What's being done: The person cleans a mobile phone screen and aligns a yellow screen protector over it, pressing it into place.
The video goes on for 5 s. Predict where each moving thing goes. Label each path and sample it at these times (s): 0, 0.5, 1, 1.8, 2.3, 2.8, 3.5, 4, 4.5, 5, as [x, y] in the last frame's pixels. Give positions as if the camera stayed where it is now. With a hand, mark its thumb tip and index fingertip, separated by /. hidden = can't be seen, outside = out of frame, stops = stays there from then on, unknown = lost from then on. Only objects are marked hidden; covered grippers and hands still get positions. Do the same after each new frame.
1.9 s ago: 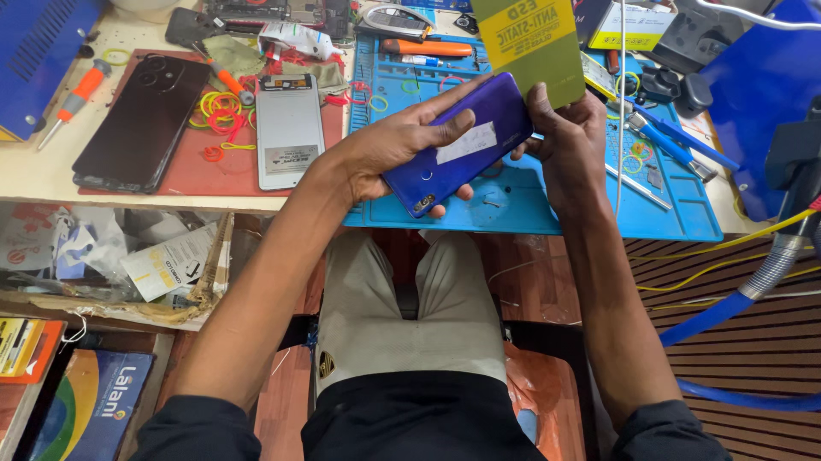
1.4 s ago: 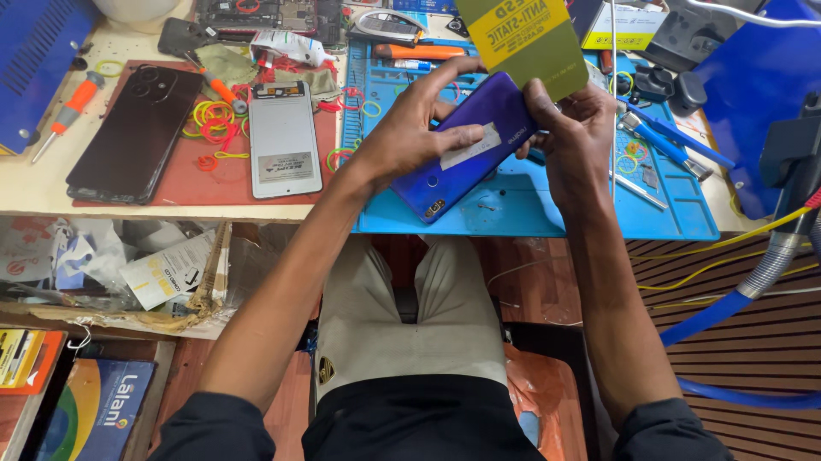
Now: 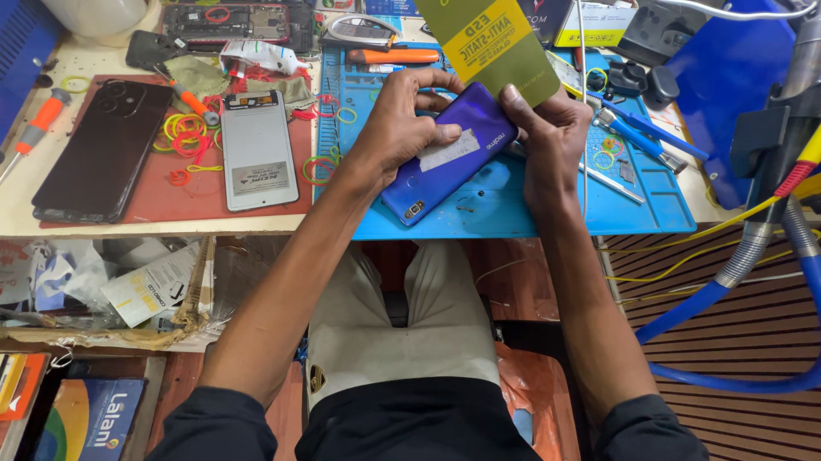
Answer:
blue-purple phone with tape label: [450, 154] [449, 156] [441, 160] [425, 156] [430, 160] [424, 155] stops
yellow screen protector sheet: [488, 37] [483, 41] [477, 61] [458, 70] [456, 74] [469, 91] [417, 135] stops
left hand: [457, 134]/[466, 93] [458, 135]/[463, 95] [445, 135]/[445, 95] [427, 129]/[430, 94] [478, 163]/[423, 83] [472, 145]/[438, 87] [460, 145]/[419, 86] [437, 131]/[422, 90] [436, 127]/[421, 90] [430, 125]/[419, 95]
right hand: [508, 92]/[503, 97] [505, 94]/[505, 98] [507, 102]/[507, 110] [488, 108]/[480, 103] [480, 115]/[479, 117] [488, 117]/[532, 67] [467, 118]/[468, 96] [442, 130]/[459, 106] [445, 127]/[468, 115] [445, 130]/[464, 127]

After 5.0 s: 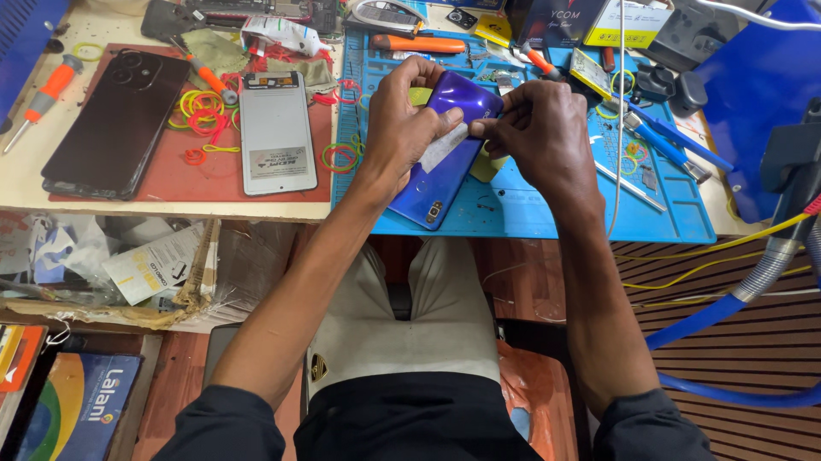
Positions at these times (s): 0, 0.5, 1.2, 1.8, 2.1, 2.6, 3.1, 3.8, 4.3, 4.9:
blue-purple phone with tape label: [445, 150] [445, 152] [449, 151] [451, 162] [452, 165] [452, 167] [448, 171] [442, 182] stops
left hand: [457, 116]/[447, 84] [457, 118]/[448, 89] [462, 110]/[451, 86] [511, 77]/[479, 134] [494, 78]/[487, 126] [499, 99]/[489, 140] [486, 149]/[494, 127] [497, 146]/[506, 91] [493, 151]/[504, 75] [492, 155]/[508, 98]
right hand: [473, 122]/[492, 120] [471, 126]/[495, 126] [474, 158]/[494, 111] [452, 167]/[513, 109] [454, 174]/[513, 112] [453, 178]/[516, 117] [454, 172]/[514, 120] [468, 158]/[515, 138] [475, 171]/[498, 140] [481, 173]/[497, 148]

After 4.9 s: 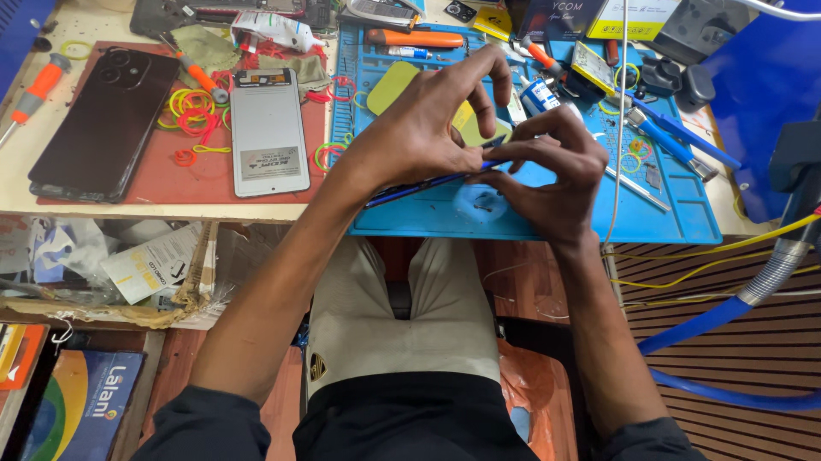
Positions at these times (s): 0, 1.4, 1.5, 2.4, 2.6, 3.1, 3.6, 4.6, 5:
blue-purple phone with tape label: [435, 181] [431, 151] [433, 151] [444, 152] [444, 156] [433, 157] [429, 172] [432, 173] [427, 181]
yellow screen protector sheet: [436, 111] [551, 39] [548, 46] [547, 49] [552, 50] [544, 59] [479, 62] [476, 64] [477, 75]
left hand: [484, 154]/[499, 94] [466, 88]/[440, 56] [470, 91]/[439, 61] [465, 113]/[479, 51] [467, 117]/[482, 63] [472, 124]/[477, 69] [466, 150]/[468, 112] [476, 128]/[485, 132] [481, 137]/[478, 119]
right hand: [474, 172]/[490, 146] [496, 106]/[511, 80] [486, 111]/[503, 83] [494, 121]/[486, 107] [494, 117]/[489, 112] [489, 125]/[485, 125] [480, 139]/[492, 76] [492, 139]/[501, 90] [485, 154]/[489, 96]

